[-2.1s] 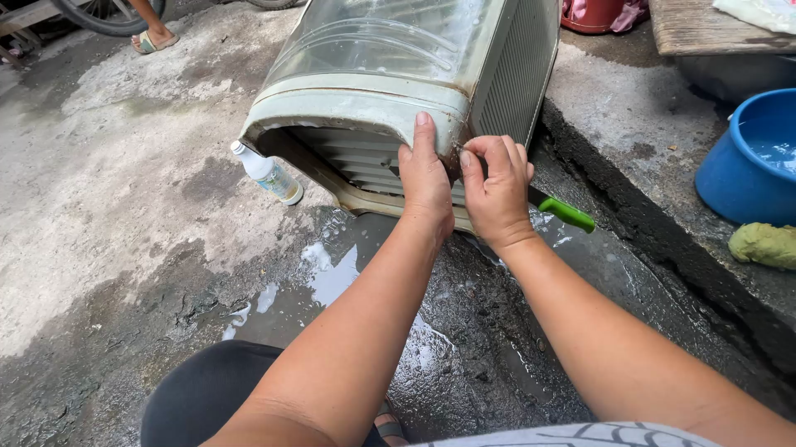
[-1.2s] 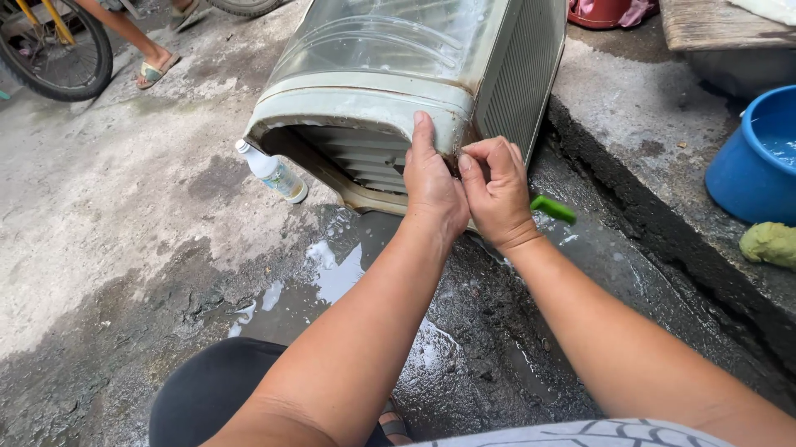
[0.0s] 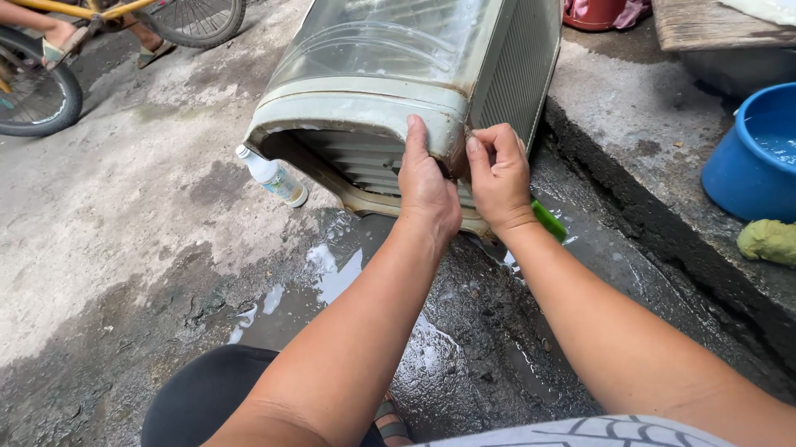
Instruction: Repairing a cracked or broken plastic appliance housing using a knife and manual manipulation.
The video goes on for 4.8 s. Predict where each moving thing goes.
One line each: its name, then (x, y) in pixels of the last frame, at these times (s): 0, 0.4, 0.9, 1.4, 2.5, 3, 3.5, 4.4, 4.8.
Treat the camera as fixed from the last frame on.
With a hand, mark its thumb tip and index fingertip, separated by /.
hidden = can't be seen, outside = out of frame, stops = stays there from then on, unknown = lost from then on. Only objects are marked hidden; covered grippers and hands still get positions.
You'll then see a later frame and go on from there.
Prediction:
green-handled knife: (527, 200) (526, 200) (521, 201) (524, 207) (495, 287) (464, 287) (465, 306) (457, 278) (452, 277)
left hand: (406, 117)/(435, 113) (407, 116)/(435, 111) (408, 116)/(444, 112) (405, 117)/(441, 112) (424, 112)/(448, 115) (413, 117)/(436, 129) (466, 178)/(462, 187) (436, 166)/(435, 144) (435, 145)/(440, 150)
right hand: (469, 142)/(475, 141) (469, 140)/(475, 138) (459, 165)/(464, 158) (467, 157)/(472, 152) (472, 180)/(476, 183) (487, 178)/(482, 184) (456, 197)/(445, 197) (455, 200)/(455, 173) (452, 191)/(454, 173)

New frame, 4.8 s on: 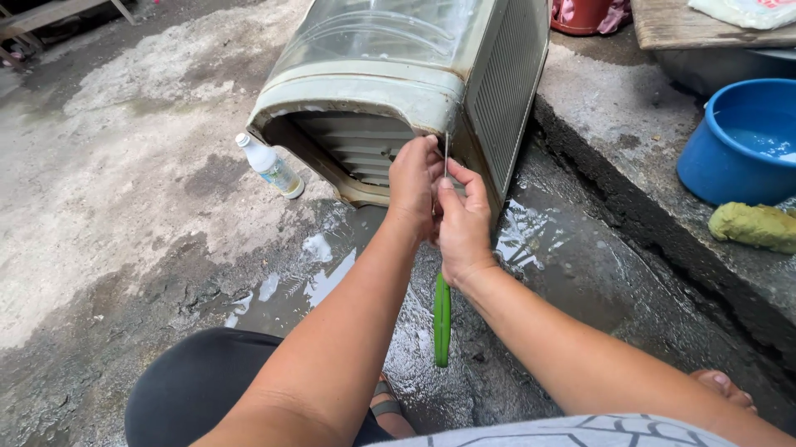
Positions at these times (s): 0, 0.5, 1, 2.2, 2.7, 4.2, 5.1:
green-handled knife: (444, 261) (457, 269) (447, 260) (459, 255) (456, 254) (477, 269) (493, 269)
right hand: (443, 180)/(445, 165) (462, 195)/(463, 185) (448, 176)/(447, 160) (455, 165)/(453, 149) (454, 164)/(452, 149) (480, 198)/(476, 188) (465, 168)/(465, 162)

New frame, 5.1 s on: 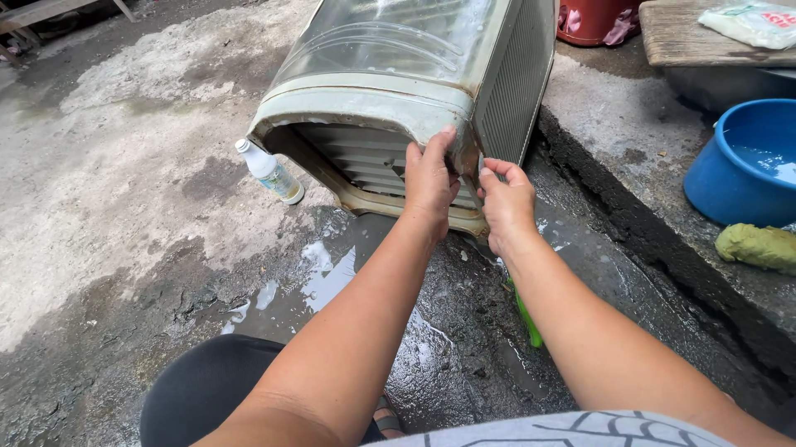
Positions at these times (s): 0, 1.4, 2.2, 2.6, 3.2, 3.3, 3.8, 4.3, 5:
green-handled knife: (509, 273) (486, 262) (495, 267) (486, 261) (483, 260) (483, 259) (489, 261) (493, 263) (488, 258)
right hand: (482, 169)/(482, 164) (478, 159)/(479, 157) (478, 160)/(480, 158) (474, 157)/(475, 154) (478, 157)/(482, 157) (475, 152)/(481, 154) (474, 149)/(478, 150) (477, 155)/(479, 156) (474, 148)/(476, 148)

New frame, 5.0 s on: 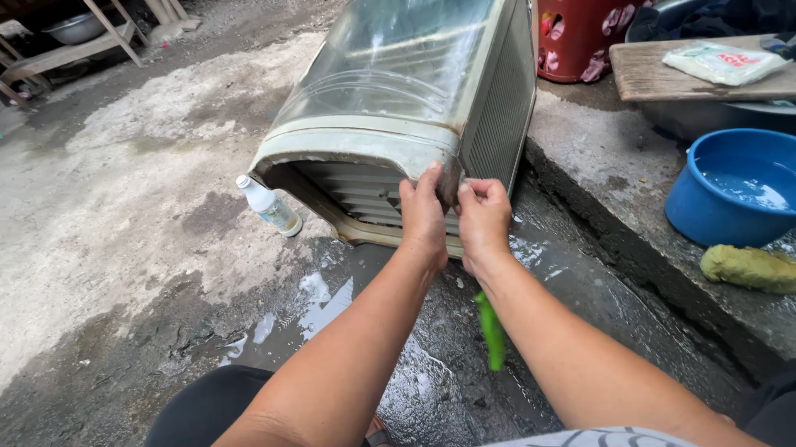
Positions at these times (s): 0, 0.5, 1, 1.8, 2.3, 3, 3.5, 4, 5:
green-handled knife: (480, 288) (488, 298) (478, 287) (480, 289) (490, 311) (488, 308) (481, 310) (478, 307) (494, 301)
left hand: (432, 165)/(430, 172) (430, 166)/(427, 172) (432, 166)/(430, 174) (432, 166)/(431, 173) (433, 167)/(432, 173) (432, 167)/(433, 177) (429, 170)/(429, 179) (429, 171)/(430, 183) (474, 212)/(471, 218)
right hand: (462, 184)/(465, 183) (463, 190)/(466, 189) (457, 178)/(460, 178) (458, 181)/(461, 182) (456, 175)/(458, 174) (475, 214)/(476, 214) (471, 211)/(473, 211) (468, 212)/(471, 214) (471, 221)/(472, 210)

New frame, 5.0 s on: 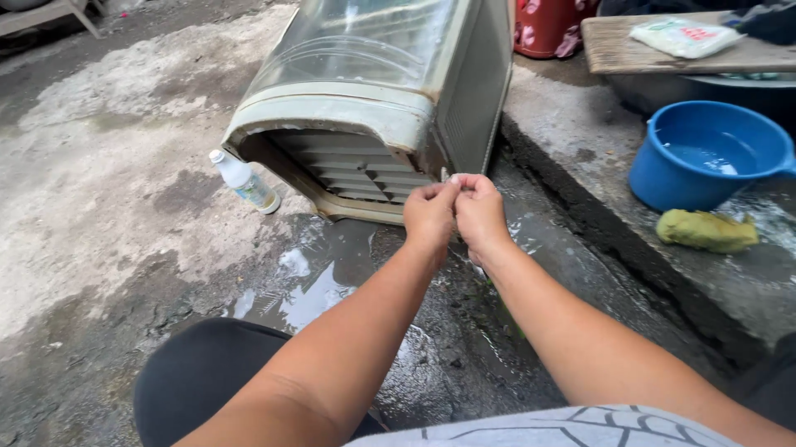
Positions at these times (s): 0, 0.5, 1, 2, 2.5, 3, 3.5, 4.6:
green-handled knife: (474, 263) (611, 278) outside outside outside outside outside (546, 188)
left hand: (454, 180)/(452, 187) (611, 198)/(609, 224) outside unknown
right hand: (452, 189)/(453, 180) (664, 197)/(674, 179) outside unknown

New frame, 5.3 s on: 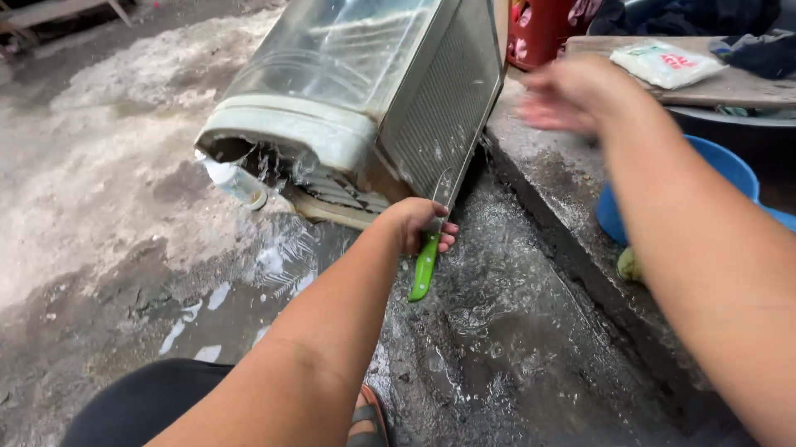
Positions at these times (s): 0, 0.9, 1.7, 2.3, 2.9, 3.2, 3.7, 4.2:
green-handled knife: (434, 231) (422, 206) (430, 210) (433, 267) (372, 283) (376, 282) (391, 279) (378, 283)
left hand: (445, 210)/(451, 225) (433, 192)/(436, 198) (430, 178)/(436, 180) (360, 191)/(351, 179) (374, 197)/(368, 180) (377, 200)/(368, 181) (374, 199)/(365, 178) (383, 187)/(366, 180)
right hand: (532, 76)/(525, 92) (621, 148)/(633, 150) (446, 166)/(441, 183) (412, 217)/(420, 201) (370, 227)/(373, 202) (375, 226)/(380, 204) (392, 230)/(397, 212) (384, 223)/(391, 207)

